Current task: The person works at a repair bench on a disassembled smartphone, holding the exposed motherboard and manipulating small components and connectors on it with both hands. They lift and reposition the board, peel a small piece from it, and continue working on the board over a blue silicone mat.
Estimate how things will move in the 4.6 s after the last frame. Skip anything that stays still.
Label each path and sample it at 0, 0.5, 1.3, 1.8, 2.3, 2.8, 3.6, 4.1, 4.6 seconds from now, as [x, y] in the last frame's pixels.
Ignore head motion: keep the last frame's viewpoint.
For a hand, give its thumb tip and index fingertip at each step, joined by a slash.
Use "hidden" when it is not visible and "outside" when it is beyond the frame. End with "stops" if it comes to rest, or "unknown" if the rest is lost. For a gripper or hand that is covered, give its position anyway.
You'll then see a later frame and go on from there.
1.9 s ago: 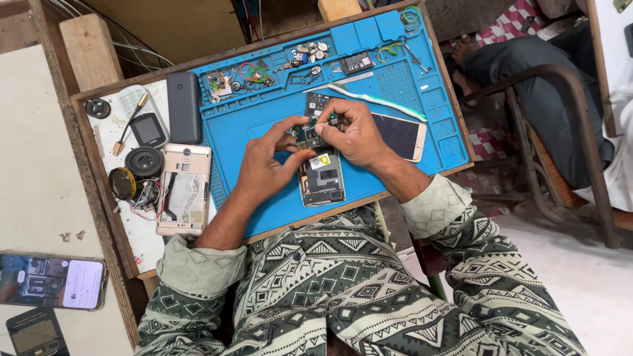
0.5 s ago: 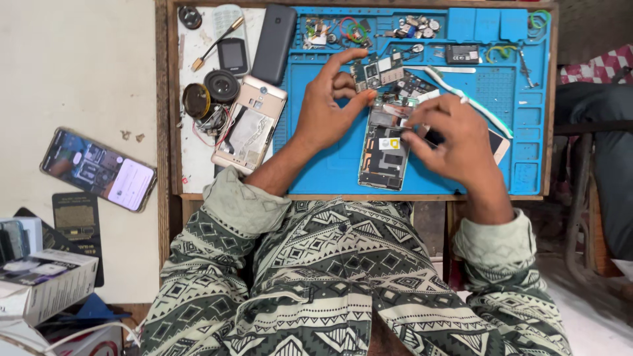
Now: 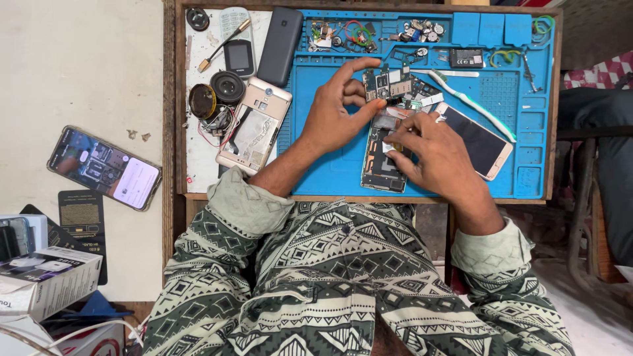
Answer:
green smartphone motherboard: [388, 83] [379, 83] [385, 86] [396, 101] [400, 99] [403, 96] [399, 61] [410, 73] [417, 85]
small silver metal shield plate: [390, 146] [406, 131] [439, 99] [428, 97] [418, 94] [414, 93] [513, 67] [457, 85] [413, 99]
left hand: [382, 104]/[378, 60] [374, 104]/[369, 62] [377, 103]/[375, 67] [387, 121]/[385, 82] [404, 127]/[389, 85] [404, 113]/[395, 89] [388, 85]/[382, 43] [397, 101]/[393, 62] [402, 112]/[401, 82]
right hand: [391, 156]/[389, 140] [390, 154]/[386, 138] [449, 102]/[442, 81] [433, 108]/[438, 90] [421, 105]/[430, 92] [417, 106]/[426, 97] [509, 75]/[528, 63] [455, 97]/[470, 78] [415, 109]/[424, 90]

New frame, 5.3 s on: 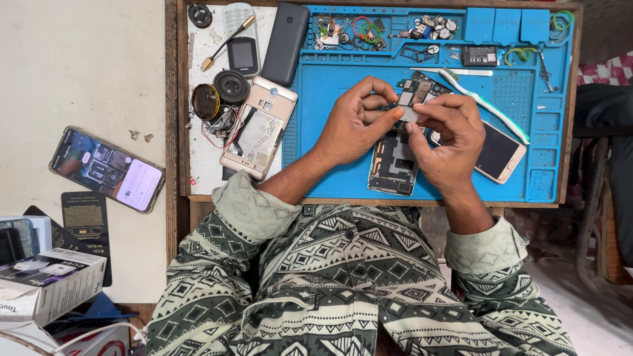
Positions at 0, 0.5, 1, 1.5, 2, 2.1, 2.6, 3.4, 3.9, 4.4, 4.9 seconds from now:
small silver metal shield plate: [409, 115] [411, 115] [432, 117] [441, 100] [461, 95] [462, 95] [437, 99] [420, 107] [432, 117] [413, 125] [413, 115]
left hand: [396, 114]/[391, 101] [399, 111]/[398, 96] [397, 108]/[402, 87] [397, 110]/[402, 88] [391, 106]/[408, 93] [390, 105]/[406, 93] [400, 117]/[400, 107] [405, 126]/[402, 118] [404, 117]/[403, 114] [401, 120]/[401, 118] [401, 115]/[400, 112]
right hand: [409, 124]/[418, 106] [412, 125]/[421, 106] [442, 117]/[441, 109] [458, 105]/[446, 106] [474, 101]/[473, 97] [474, 102]/[473, 97] [445, 111]/[444, 109] [440, 111]/[442, 103] [452, 113]/[453, 110] [412, 140]/[427, 127] [412, 123]/[427, 106]

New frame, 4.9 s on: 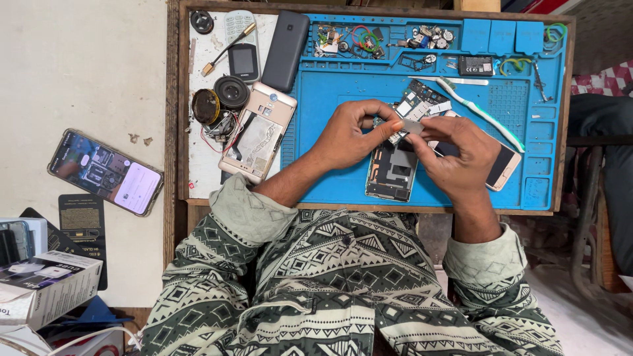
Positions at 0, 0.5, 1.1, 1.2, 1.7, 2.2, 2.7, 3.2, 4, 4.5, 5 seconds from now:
green smartphone motherboard: [408, 117] [407, 117] [409, 105] [410, 106] [411, 106] [412, 109] [411, 121] [408, 121] [404, 117] [418, 127] [410, 134]
left hand: [399, 126]/[399, 123] [395, 126]/[396, 123] [398, 128]/[404, 84] [394, 127]/[400, 90] [397, 121]/[405, 96] [395, 121]/[402, 100] [396, 125]/[400, 109] [395, 127]/[395, 119] [388, 116]/[390, 117] [386, 135]/[399, 111] [394, 154]/[405, 144]
right hand: [411, 134]/[426, 118] [414, 135]/[428, 120] [407, 133]/[418, 115] [407, 132]/[418, 114] [404, 131]/[417, 116] [411, 129]/[429, 117] [411, 132]/[417, 128] [406, 133]/[411, 131] [416, 140]/[427, 117] [430, 132]/[439, 138] [419, 149]/[433, 145]

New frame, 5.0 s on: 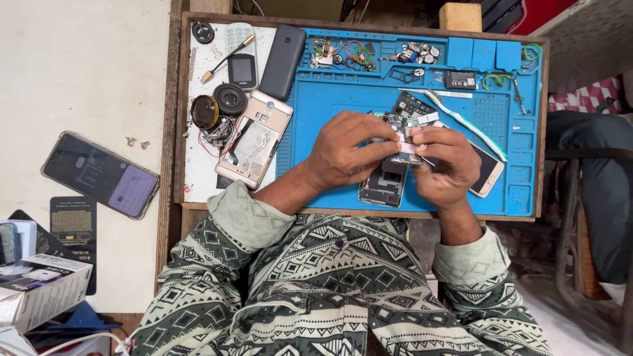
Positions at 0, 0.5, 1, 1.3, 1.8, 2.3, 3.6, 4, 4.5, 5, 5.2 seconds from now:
green smartphone motherboard: [400, 138] [394, 134] [402, 137] [403, 139] [400, 139] [400, 128] [406, 130] [406, 129] [348, 62] [374, 85] [383, 95]
tiny camera module with flex connector: hidden hidden hidden hidden hidden hidden hidden hidden [401, 120] [396, 121] [414, 126]
left hand: [385, 158]/[396, 148] [390, 156]/[401, 150] [387, 159]/[397, 147] [383, 163]/[398, 150] [373, 149]/[389, 143] [381, 134]/[387, 109] [385, 123]/[397, 118] [386, 120]/[401, 116] [318, 64]/[336, 61] [348, 84]/[362, 74] [363, 91]/[369, 73]
right hand: [408, 152]/[421, 149] [412, 149]/[413, 153] [414, 149]/[424, 147] [414, 149]/[428, 151] [406, 157]/[433, 145] [417, 139]/[421, 116] [403, 147]/[429, 106] [403, 148]/[426, 112] [443, 117]/[450, 102] [396, 123]/[402, 117] [415, 126]/[422, 124]

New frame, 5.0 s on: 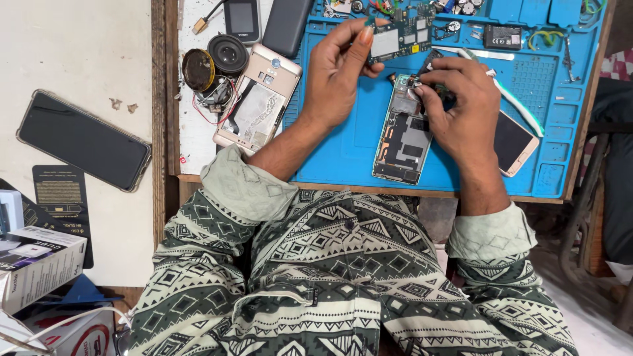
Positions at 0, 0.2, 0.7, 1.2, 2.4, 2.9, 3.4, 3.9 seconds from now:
green smartphone motherboard: [399, 40] [409, 53] [432, 95] [439, 95] [425, 97] [431, 96] stops
tiny camera module with flex connector: [418, 85] [440, 92] [442, 107] hidden [442, 101] [449, 95] stops
left hand: [367, 38]/[385, 26] [385, 48]/[393, 24] [416, 101]/[434, 73] [415, 102]/[430, 59] [424, 115]/[432, 78] [421, 109]/[427, 67] [421, 120]/[430, 59] [421, 122]/[434, 58]
right hand: [419, 88]/[427, 81] [442, 93]/[451, 90] [437, 116]/[459, 105] [487, 94]/[492, 82] [453, 101]/[455, 91] [450, 101]/[460, 90] [450, 101]/[465, 90] [457, 97]/[464, 90]

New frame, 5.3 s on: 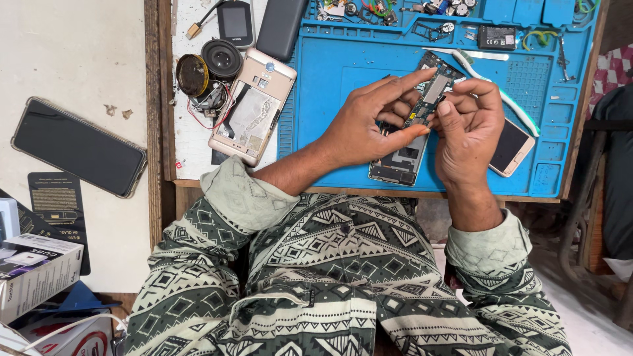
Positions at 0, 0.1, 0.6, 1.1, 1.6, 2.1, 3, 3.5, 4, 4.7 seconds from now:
left hand: [423, 134]/[433, 67] [423, 134]/[434, 68] [428, 147]/[435, 78] stops
right hand: [442, 103]/[460, 90] [442, 103]/[457, 94] [445, 105]/[447, 97] [442, 103]/[447, 100] [442, 103]/[448, 94] [436, 102]/[444, 97] [438, 103]/[432, 94] [440, 102]/[439, 95] stops

